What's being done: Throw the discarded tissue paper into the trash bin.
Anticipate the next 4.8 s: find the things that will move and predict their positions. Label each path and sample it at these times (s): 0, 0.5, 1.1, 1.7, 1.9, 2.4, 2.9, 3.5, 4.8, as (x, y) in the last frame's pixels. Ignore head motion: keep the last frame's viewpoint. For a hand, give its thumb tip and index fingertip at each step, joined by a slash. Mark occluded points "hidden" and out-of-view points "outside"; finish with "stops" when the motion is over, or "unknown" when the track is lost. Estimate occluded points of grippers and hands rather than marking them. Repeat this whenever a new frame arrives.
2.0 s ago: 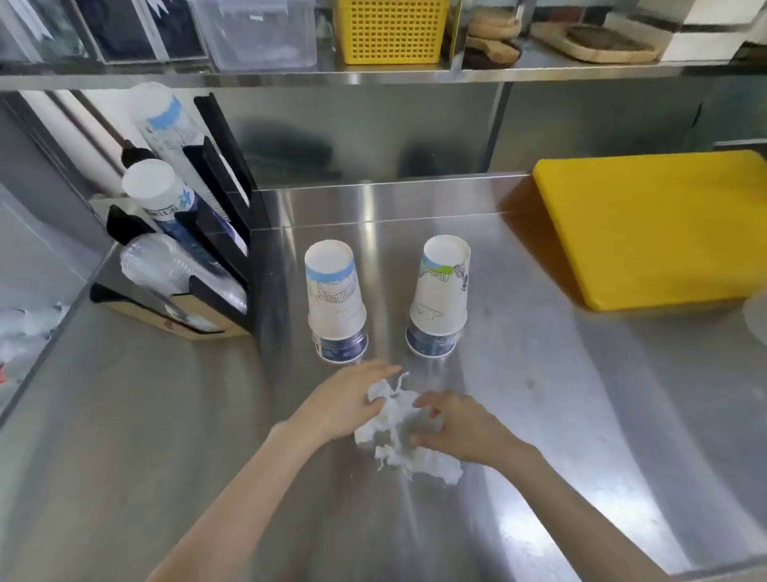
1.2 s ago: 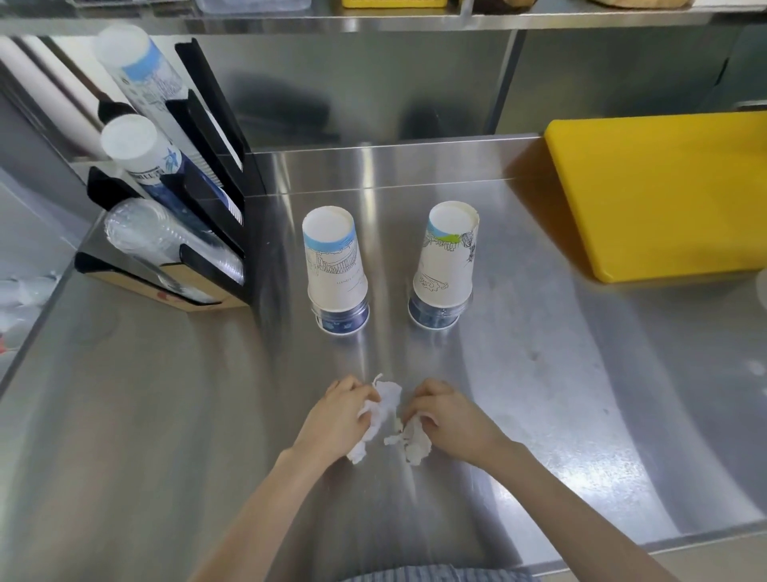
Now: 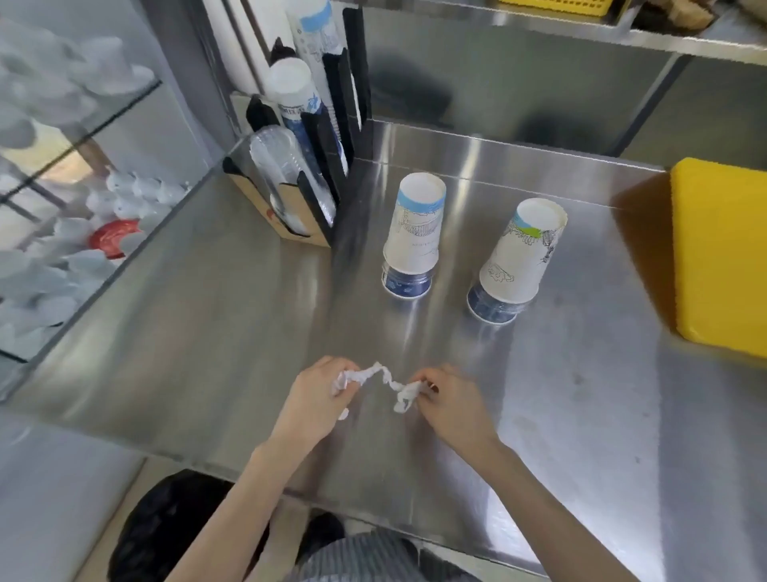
crumpled white tissue: (356, 379) (210, 475) outside outside outside (182, 573) (176, 566) (176, 566) hidden
crumpled white tissue: (406, 394) (301, 436) outside outside (111, 574) (194, 541) (192, 550) (192, 550) hidden
left hand: (353, 375)/(358, 372) (206, 474)/(207, 478) outside outside outside (170, 571)/(177, 563) (175, 567)/(168, 558) outside (144, 395)/(100, 298)
right hand: (420, 388)/(409, 384) (309, 435)/(298, 433) outside outside/(69, 580) (119, 569)/(119, 568) (196, 539)/(199, 534) (196, 553)/(197, 530) outside/(73, 535) (233, 392)/(256, 299)

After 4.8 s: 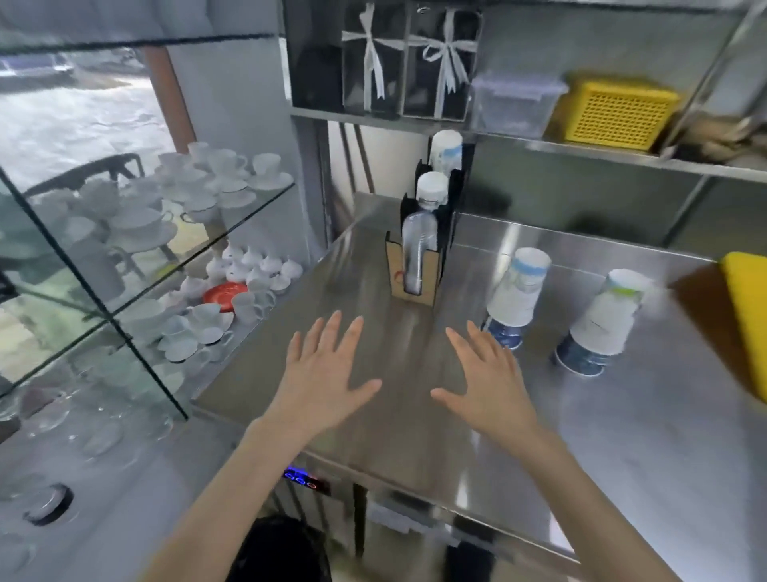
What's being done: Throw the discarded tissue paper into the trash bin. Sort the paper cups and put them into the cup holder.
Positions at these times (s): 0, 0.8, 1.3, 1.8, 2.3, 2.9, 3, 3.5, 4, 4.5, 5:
white paper cup with blue band: (519, 288) (519, 288) (519, 288) (519, 280) (544, 234) (518, 357) (518, 363) stops
white paper cup with green patch: (611, 312) (611, 312) (611, 312) (611, 312) (611, 312) (611, 312) (611, 312) (611, 312) (611, 312) (625, 286) (622, 245)
left hand: (381, 370)/(358, 304) (539, 323)/(515, 272) (526, 286)/(507, 255) (534, 269)/(519, 244) (562, 231)/(545, 190) (532, 355)/(511, 327) (530, 361)/(511, 334) (565, 338)/(534, 301) (610, 309)/(593, 277) (630, 286)/(621, 256) (622, 255)/(613, 211)
right hand: (430, 379)/(448, 315) (566, 337)/(579, 293) (540, 293)/(554, 268) (541, 269)/(549, 246) (563, 234)/(577, 202) (535, 356)/(538, 331) (535, 362)/(538, 337) (594, 335)/(592, 321) (628, 312)/(643, 295) (640, 289)/(654, 267) (640, 254)/(652, 230)

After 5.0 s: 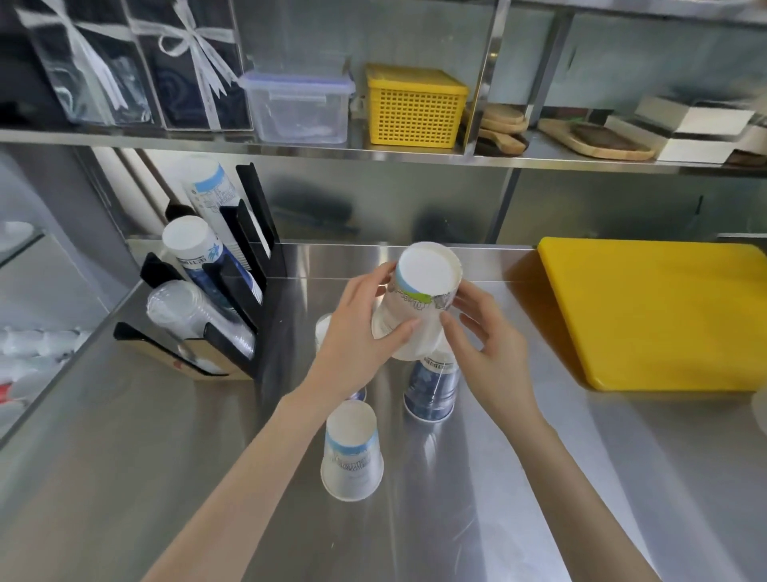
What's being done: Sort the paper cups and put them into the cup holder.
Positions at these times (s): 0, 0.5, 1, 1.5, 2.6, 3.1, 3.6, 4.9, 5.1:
white paper cup with green patch: (418, 300) (353, 399) (314, 444) stops
clear plastic cup: (327, 338) (327, 338) (327, 338) (327, 338) (405, 375) (440, 484) (451, 491) stops
clear plastic cup: (431, 386) (431, 386) (431, 386) (431, 386) (431, 386) (431, 386) (431, 386) (450, 378) (440, 429)
left hand: (418, 317)/(397, 258) (356, 420)/(335, 361) (313, 461)/(291, 411) (296, 371)/(289, 345) (404, 363)/(387, 311) (434, 478)/(411, 430) (433, 429)/(412, 394) (451, 412)/(426, 367) (444, 457)/(418, 406)
right hand: (436, 313)/(445, 277) (376, 407)/(372, 380) (337, 452)/(330, 414) (361, 373)/(364, 339) (414, 367)/(423, 321) (449, 479)/(445, 431) (471, 419)/(467, 397) (477, 383)/(484, 345) (465, 437)/(468, 399)

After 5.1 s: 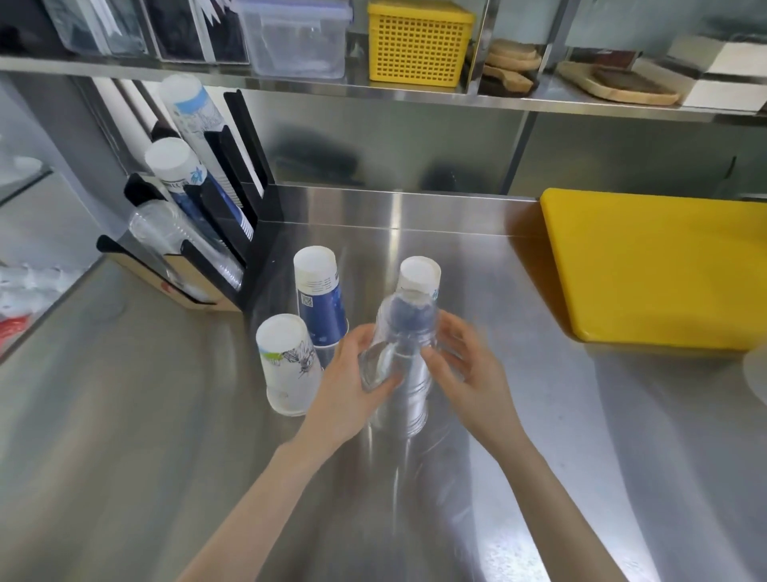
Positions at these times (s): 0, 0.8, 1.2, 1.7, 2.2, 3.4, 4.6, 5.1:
clear plastic cup: (401, 348) (397, 393) stops
dark blue paper cup stack: (415, 296) (415, 296) (415, 296) (414, 288) (353, 180) (320, 286) (306, 208) (172, 118)
left hand: (403, 374)/(381, 326) (364, 389)/(367, 347) (389, 330)/(377, 297) (408, 301)/(396, 273) (338, 203)/(321, 151) (304, 291)/(305, 275) (300, 245)/(282, 203) (167, 163)/(139, 105)
right hand: (420, 351)/(426, 316) (439, 361)/(431, 340) (432, 307)/(434, 276) (427, 291)/(432, 263) (374, 178)/(378, 142) (327, 283)/(342, 247) (292, 213)/(312, 152) (137, 120)/(169, 37)

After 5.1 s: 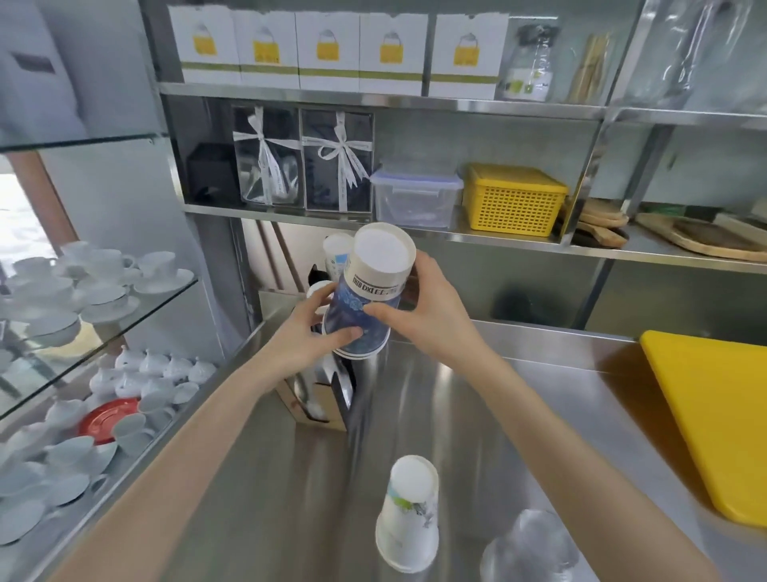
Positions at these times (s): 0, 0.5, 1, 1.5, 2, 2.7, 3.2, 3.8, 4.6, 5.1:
white paper cup with green patch: (409, 514) (409, 514) (409, 514) (409, 514) (409, 514) (409, 514) (413, 512) (396, 406) (351, 228) (343, 226)
dark blue paper cup stack: (369, 290) (320, 258) (332, 303) (326, 304) stops
left hand: (360, 324)/(341, 277) (313, 283)/(302, 251) (322, 313)/(317, 291) (319, 306)/(316, 276) (327, 331)/(327, 289) (380, 512)/(384, 446) (393, 559)/(399, 478) (383, 454)/(378, 376) (341, 265)/(329, 221) (338, 252)/(331, 225)
right hand: (365, 304)/(391, 245) (309, 260)/(330, 214) (321, 311)/(334, 273) (328, 311)/(333, 280) (355, 358)/(365, 306) (400, 524)/(438, 446) (401, 532)/(427, 482) (383, 422)/(409, 378) (343, 234)/(363, 196) (336, 235)/(352, 203)

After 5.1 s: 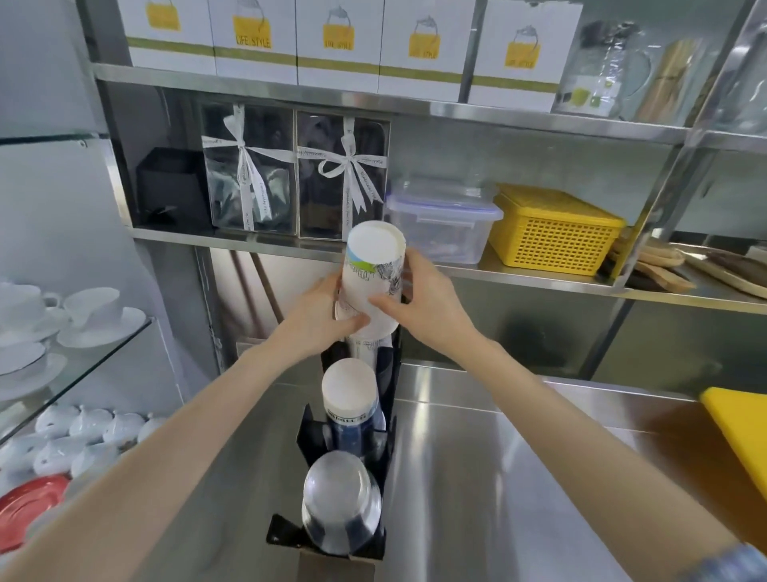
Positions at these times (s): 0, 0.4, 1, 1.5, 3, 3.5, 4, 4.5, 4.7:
white paper cup with green patch: (372, 280) (369, 314) stops
left hand: (367, 319)/(352, 275) (367, 326)/(354, 284) (371, 327)/(359, 270) (487, 460)/(452, 341) outside outside outside outside outside/(369, 507)
right hand: (370, 299)/(390, 250) (376, 330)/(382, 285) (392, 342)/(397, 282) (517, 483)/(536, 373) outside outside outside outside outside/(464, 502)

